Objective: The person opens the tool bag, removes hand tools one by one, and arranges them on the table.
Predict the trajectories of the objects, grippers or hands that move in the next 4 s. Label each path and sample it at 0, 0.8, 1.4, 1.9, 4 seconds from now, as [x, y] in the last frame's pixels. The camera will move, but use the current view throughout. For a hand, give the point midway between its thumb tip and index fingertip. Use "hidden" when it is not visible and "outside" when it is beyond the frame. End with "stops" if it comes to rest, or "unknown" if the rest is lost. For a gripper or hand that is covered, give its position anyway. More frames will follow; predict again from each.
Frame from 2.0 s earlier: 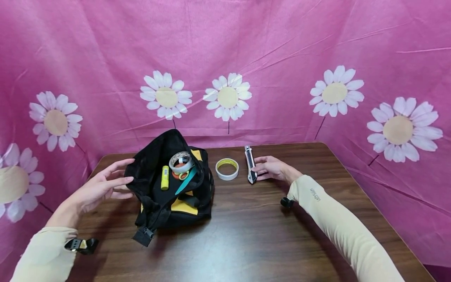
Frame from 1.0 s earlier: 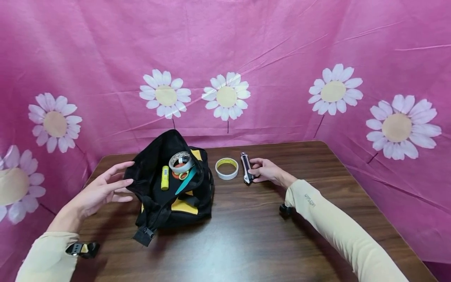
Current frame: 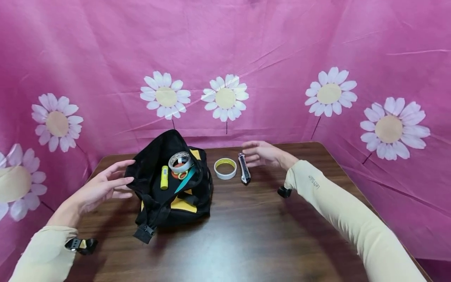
right hand: [247, 150] [179, 135] [164, 159] [160, 167] [159, 183]

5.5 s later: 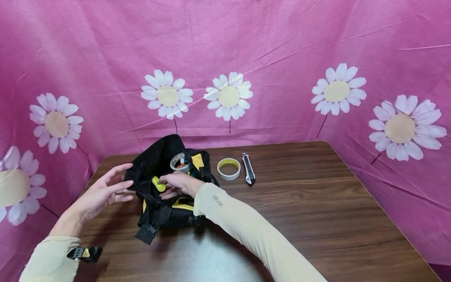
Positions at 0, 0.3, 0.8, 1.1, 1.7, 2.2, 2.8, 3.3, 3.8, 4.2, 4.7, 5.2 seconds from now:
yellow glue stick: [159, 184] [161, 177] [162, 170] [162, 169] [169, 162] [226, 141] [261, 155] [263, 164] [261, 164] stops
right hand: [160, 186] [161, 176] [161, 174] [162, 172] [172, 167] [233, 145] [267, 158] [269, 166] stops

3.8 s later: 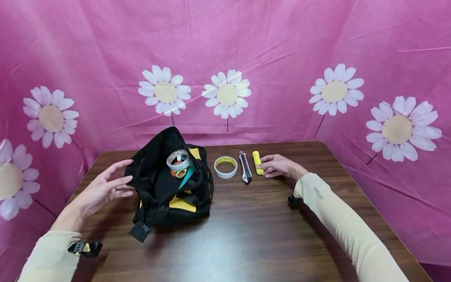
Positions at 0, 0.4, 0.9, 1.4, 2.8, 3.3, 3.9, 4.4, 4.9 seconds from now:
right hand: [264, 165] [263, 166] [263, 165] [263, 165] [238, 145] [187, 136] [165, 161] [180, 153] [187, 155]

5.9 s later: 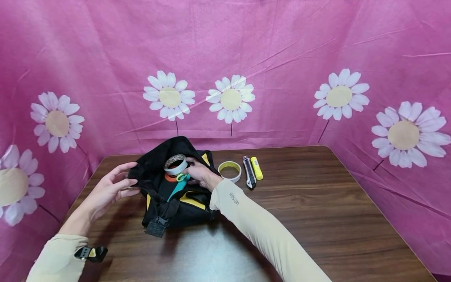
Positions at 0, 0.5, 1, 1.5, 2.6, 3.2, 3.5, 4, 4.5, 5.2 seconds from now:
light green scissors: [183, 178] [181, 179] [178, 178] [176, 175] [179, 168] [176, 170] [178, 168] [188, 162] [218, 148] [265, 152]
right hand: [186, 166] [190, 170] [188, 171] [185, 175] [185, 170] [181, 169] [182, 165] [195, 159] [225, 145] [274, 150]

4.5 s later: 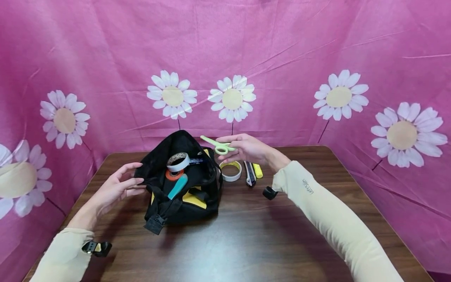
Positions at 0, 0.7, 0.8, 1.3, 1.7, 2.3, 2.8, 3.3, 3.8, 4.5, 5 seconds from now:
light green scissors: [218, 146] [264, 151] [267, 154] [274, 164] [271, 167] stops
right hand: [226, 143] [274, 149] [277, 152] [283, 163] [281, 170] [280, 173] [278, 173] [278, 171] [268, 154] [214, 140] [183, 154]

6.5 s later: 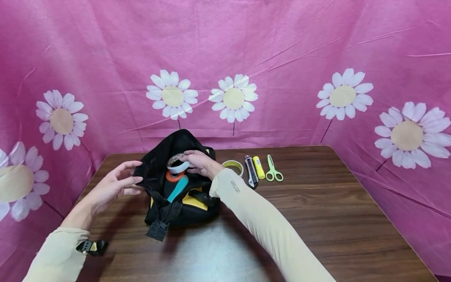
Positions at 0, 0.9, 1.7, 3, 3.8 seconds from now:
right hand: [184, 157] [184, 163] [183, 168] [184, 168] [182, 159]

